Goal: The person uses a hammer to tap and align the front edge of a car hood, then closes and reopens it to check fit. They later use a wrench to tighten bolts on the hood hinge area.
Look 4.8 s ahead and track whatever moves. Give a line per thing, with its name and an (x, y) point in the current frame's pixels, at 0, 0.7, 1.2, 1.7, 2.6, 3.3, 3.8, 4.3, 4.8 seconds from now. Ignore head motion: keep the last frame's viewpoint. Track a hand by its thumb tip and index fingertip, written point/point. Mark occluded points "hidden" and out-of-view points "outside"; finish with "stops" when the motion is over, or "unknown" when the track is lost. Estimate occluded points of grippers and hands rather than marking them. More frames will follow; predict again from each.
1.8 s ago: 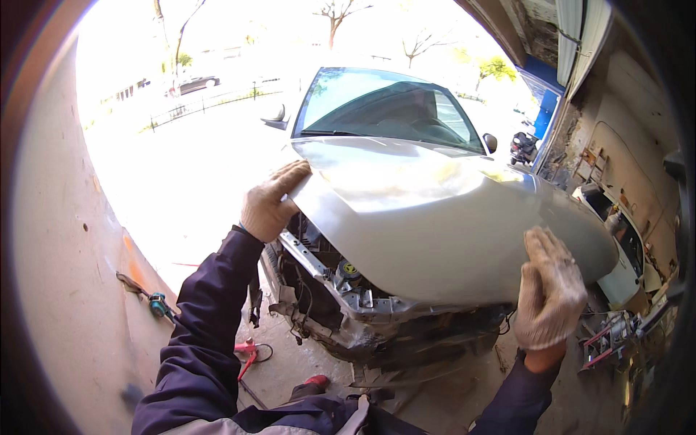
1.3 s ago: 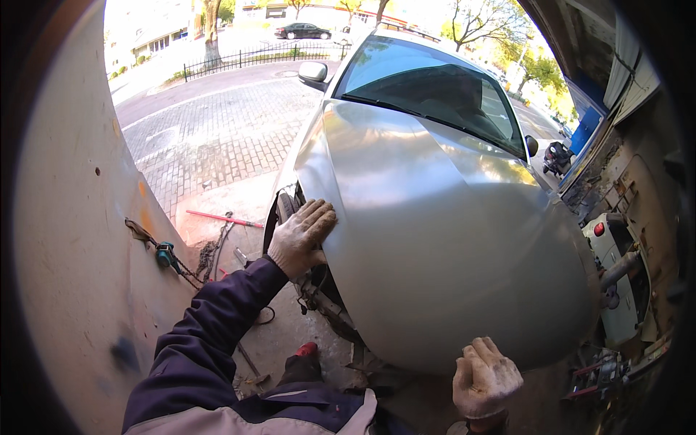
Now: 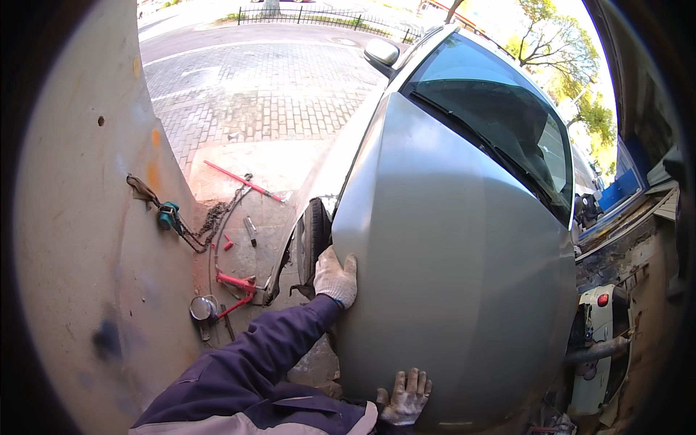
silver car hood: (457, 261) (454, 255) (455, 250) (457, 252) (462, 246) (454, 238) (457, 239) (456, 248) (449, 251)
left hand: (351, 257)/(335, 248) (343, 213)/(333, 219) (342, 214)/(330, 225) (393, 226)/(392, 197) (380, 200)/(366, 174) (378, 193)/(362, 171) (374, 190)/(364, 175) (362, 244)/(352, 208) (326, 241)/(328, 236)
right hand: (381, 388)/(401, 374) (367, 351)/(389, 329) (367, 350)/(390, 331) (366, 353)/(388, 332) (367, 349)/(388, 330) stops

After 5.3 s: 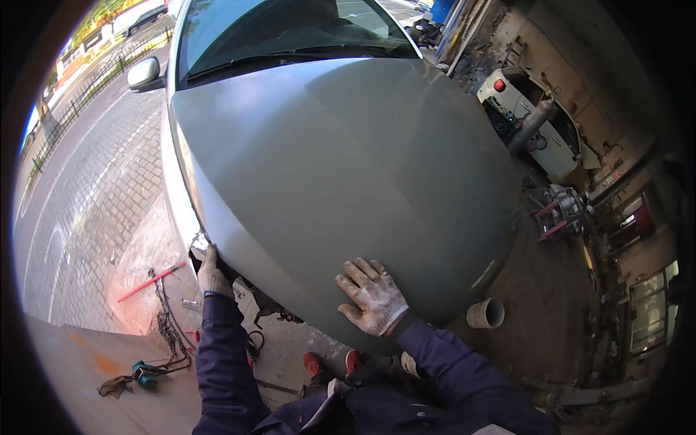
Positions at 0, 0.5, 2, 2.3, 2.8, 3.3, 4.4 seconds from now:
silver car hood: (348, 179) (410, 183) (464, 174) (468, 161) (477, 152) (476, 141) (469, 140)
left hand: (210, 245)/(220, 241) (327, 276)/(314, 250) (395, 229)/(388, 199) (427, 218)/(422, 188) (482, 203)/(479, 179) (495, 212)/(486, 189) (504, 224)/(492, 207)
right hand: (344, 307)/(342, 277) (338, 300)/(336, 273) (476, 265)/(481, 247) (490, 236)/(493, 220) (500, 216)/(502, 204) (497, 185)/(494, 170) (502, 189)/(497, 175)

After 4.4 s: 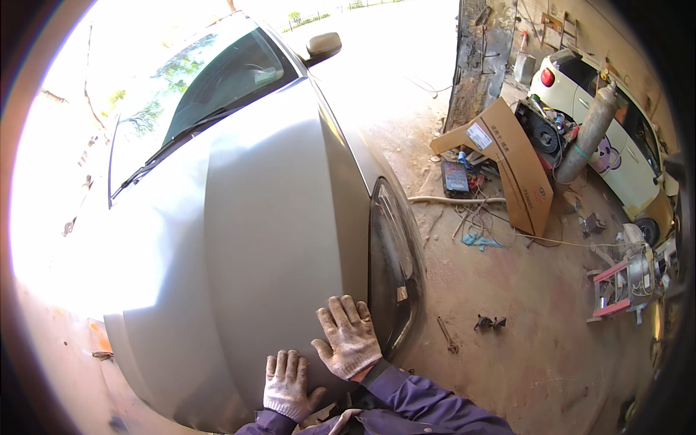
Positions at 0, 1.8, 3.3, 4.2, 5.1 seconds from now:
silver car hood: (245, 250) (190, 309) (142, 326) (129, 330) (67, 167)
left hand: (322, 391)/(301, 360) (243, 417)/(224, 405) (179, 428)/(192, 419) outside/(192, 430) outside/(206, 432)
right hand: (317, 341)/(324, 309) (345, 397)/(350, 386) (293, 422)/(287, 391) outside/(245, 430) outside

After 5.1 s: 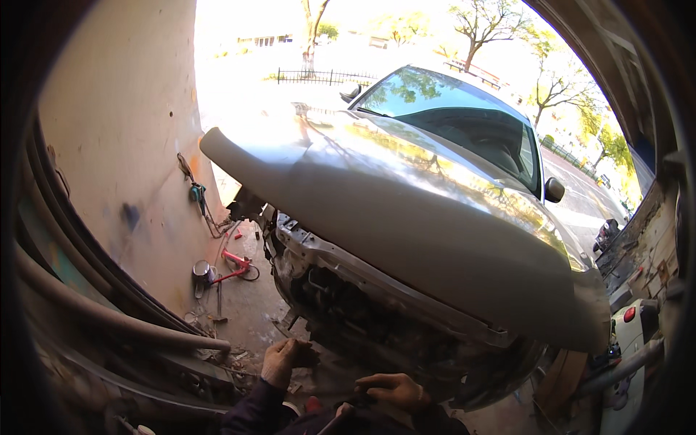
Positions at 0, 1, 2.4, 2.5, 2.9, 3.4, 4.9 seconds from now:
left hand: (291, 338)/(307, 346) (290, 346)/(304, 353) (281, 362)/(292, 369) (279, 362)/(290, 368) (252, 336)/(264, 342) (300, 285)/(295, 259) (312, 210)/(316, 204)
right hand: (369, 393)/(358, 383) (359, 386)/(348, 377) (347, 376)/(339, 371) (345, 373)/(337, 369) (354, 338)/(349, 333) (347, 251)/(350, 242) (354, 259)/(357, 268)

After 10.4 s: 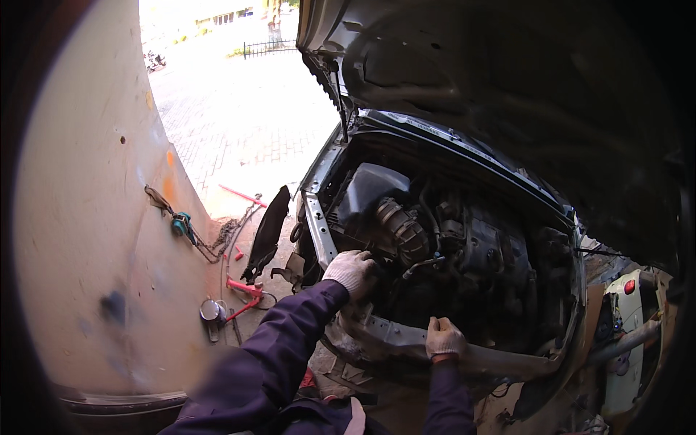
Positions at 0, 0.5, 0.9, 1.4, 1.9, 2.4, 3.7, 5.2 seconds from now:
left hand: (374, 279)/(372, 266) (373, 279)/(369, 266) (371, 278)/(368, 265) (364, 270)/(363, 261) (360, 268)/(361, 262) (362, 269)/(361, 263) (375, 282)/(375, 266) outside
right hand: (434, 317)/(437, 328) (430, 317)/(433, 329) (428, 317)/(432, 328) (424, 316)/(429, 328) (423, 316)/(427, 327) (425, 316)/(428, 326) (413, 394)/(423, 384) (394, 412)/(401, 405)

